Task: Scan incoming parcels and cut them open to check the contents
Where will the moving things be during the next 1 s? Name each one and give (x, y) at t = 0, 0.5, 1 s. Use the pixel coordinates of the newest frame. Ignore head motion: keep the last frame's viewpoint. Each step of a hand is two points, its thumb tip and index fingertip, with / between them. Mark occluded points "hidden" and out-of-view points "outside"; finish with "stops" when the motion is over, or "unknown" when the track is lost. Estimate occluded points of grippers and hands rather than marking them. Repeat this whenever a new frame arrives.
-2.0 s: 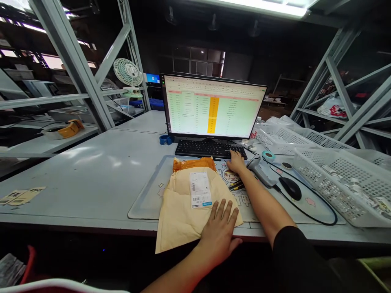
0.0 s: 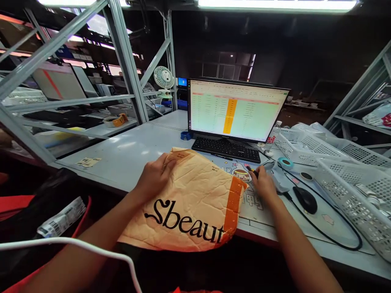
black and yellow utility knife: (253, 171) (207, 158) (224, 170)
left hand: (175, 162)/(171, 168) (188, 153)/(187, 155) (168, 155)/(171, 157)
right hand: (252, 172)/(255, 171) (214, 166)/(207, 151) (236, 178)/(229, 163)

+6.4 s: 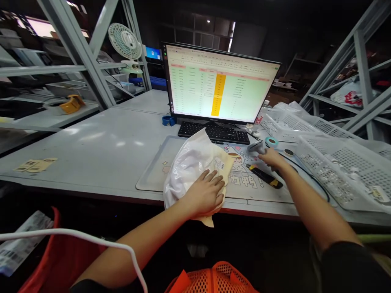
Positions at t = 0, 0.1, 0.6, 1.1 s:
grey barcode scanner: (259, 150) (255, 151) (256, 152) (267, 157)
right hand: (257, 157)/(259, 156) (255, 159)/(257, 161) (255, 156)/(261, 157) (236, 143)/(238, 135)

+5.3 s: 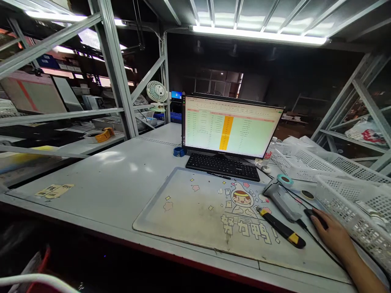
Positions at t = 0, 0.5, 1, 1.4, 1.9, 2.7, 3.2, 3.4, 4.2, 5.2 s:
grey barcode scanner: (282, 201) (282, 201) (282, 201) (282, 201) (282, 201) (282, 201) (275, 184) (259, 215) (277, 198) (287, 208)
black computer mouse: (319, 218) (316, 219) (315, 218) (316, 219) (318, 219) (323, 225) stops
grey plastic mailer: hidden hidden (161, 215) (202, 238) (202, 232) (203, 223) (206, 217) (205, 218) (206, 221) (204, 218)
right hand: (312, 217)/(312, 210) (309, 216)/(310, 212) (310, 218)/(310, 211) (312, 220)/(312, 211) (313, 219)/(314, 210) (287, 202)/(289, 196) (270, 194)/(275, 196) (267, 231)/(265, 225) (271, 200)/(278, 195) (234, 175)/(242, 171)

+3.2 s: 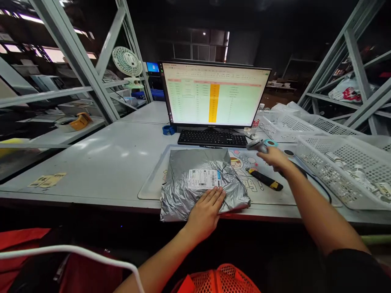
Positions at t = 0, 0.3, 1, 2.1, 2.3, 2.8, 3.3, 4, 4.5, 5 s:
black and yellow utility knife: (265, 179) (265, 179) (265, 179) (265, 179) (265, 179) (265, 179) (261, 177) (199, 175) (249, 177) (255, 182)
grey barcode scanner: (260, 146) (243, 169) (262, 158) (269, 165) stops
grey plastic mailer: (203, 183) (202, 184) (203, 185) (201, 183) (201, 183) (200, 182) (199, 175) (197, 163) (193, 176) (192, 181)
right hand: (256, 156)/(260, 157) (250, 179)/(250, 177) (257, 161)/(263, 157) (224, 145)/(232, 140) (223, 144)/(230, 140) (229, 151)/(232, 144) (258, 179)/(258, 171) (212, 174)/(204, 168) (251, 178)/(248, 171) (187, 191)/(187, 176)

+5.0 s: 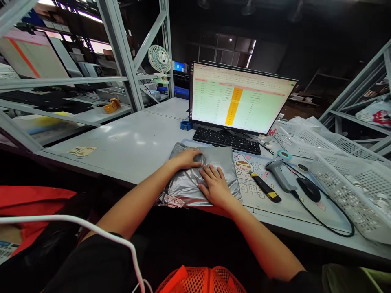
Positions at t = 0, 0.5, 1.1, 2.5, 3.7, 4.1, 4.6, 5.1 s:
black and yellow utility knife: (265, 187) (265, 187) (265, 187) (207, 181) (273, 174) (260, 183) (267, 188) (267, 188)
grey plastic mailer: (200, 176) (203, 175) (206, 176) (206, 189) (208, 187) (209, 193) (207, 194) (208, 187)
yellow inner mailer with black lettering: hidden hidden (204, 166) (203, 171) (207, 176) (214, 168) (214, 171) (211, 163)
left hand: (202, 163)/(204, 154) (202, 165)/(200, 162) (194, 144)/(194, 142) (212, 204)/(219, 196) (217, 205)/(220, 196) (215, 175)/(212, 163) (215, 171)/(212, 173) (209, 142)/(204, 147)
right hand: (197, 182)/(198, 169) (198, 183)/(199, 173) (206, 189)/(208, 199) (213, 179)/(215, 186) (272, 176)/(267, 173) (258, 181)/(256, 173) (213, 192)/(212, 180) (214, 196)/(214, 200)

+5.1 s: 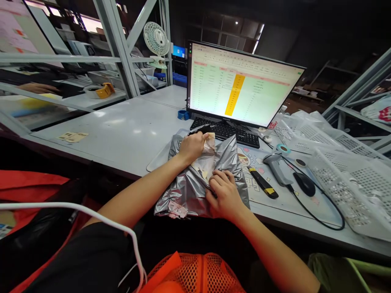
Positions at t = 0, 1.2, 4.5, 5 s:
grey plastic mailer: (203, 179) (197, 195) hidden hidden
yellow inner mailer with black lettering: (206, 155) (191, 144) hidden hidden
translucent white and cream pouch: hidden hidden (202, 168) (180, 176)
left hand: (205, 133)/(200, 138) (214, 173)/(208, 170) (202, 153)/(203, 147) (181, 131)/(178, 142)
right hand: (207, 189)/(208, 192) (214, 170)/(216, 170) unknown

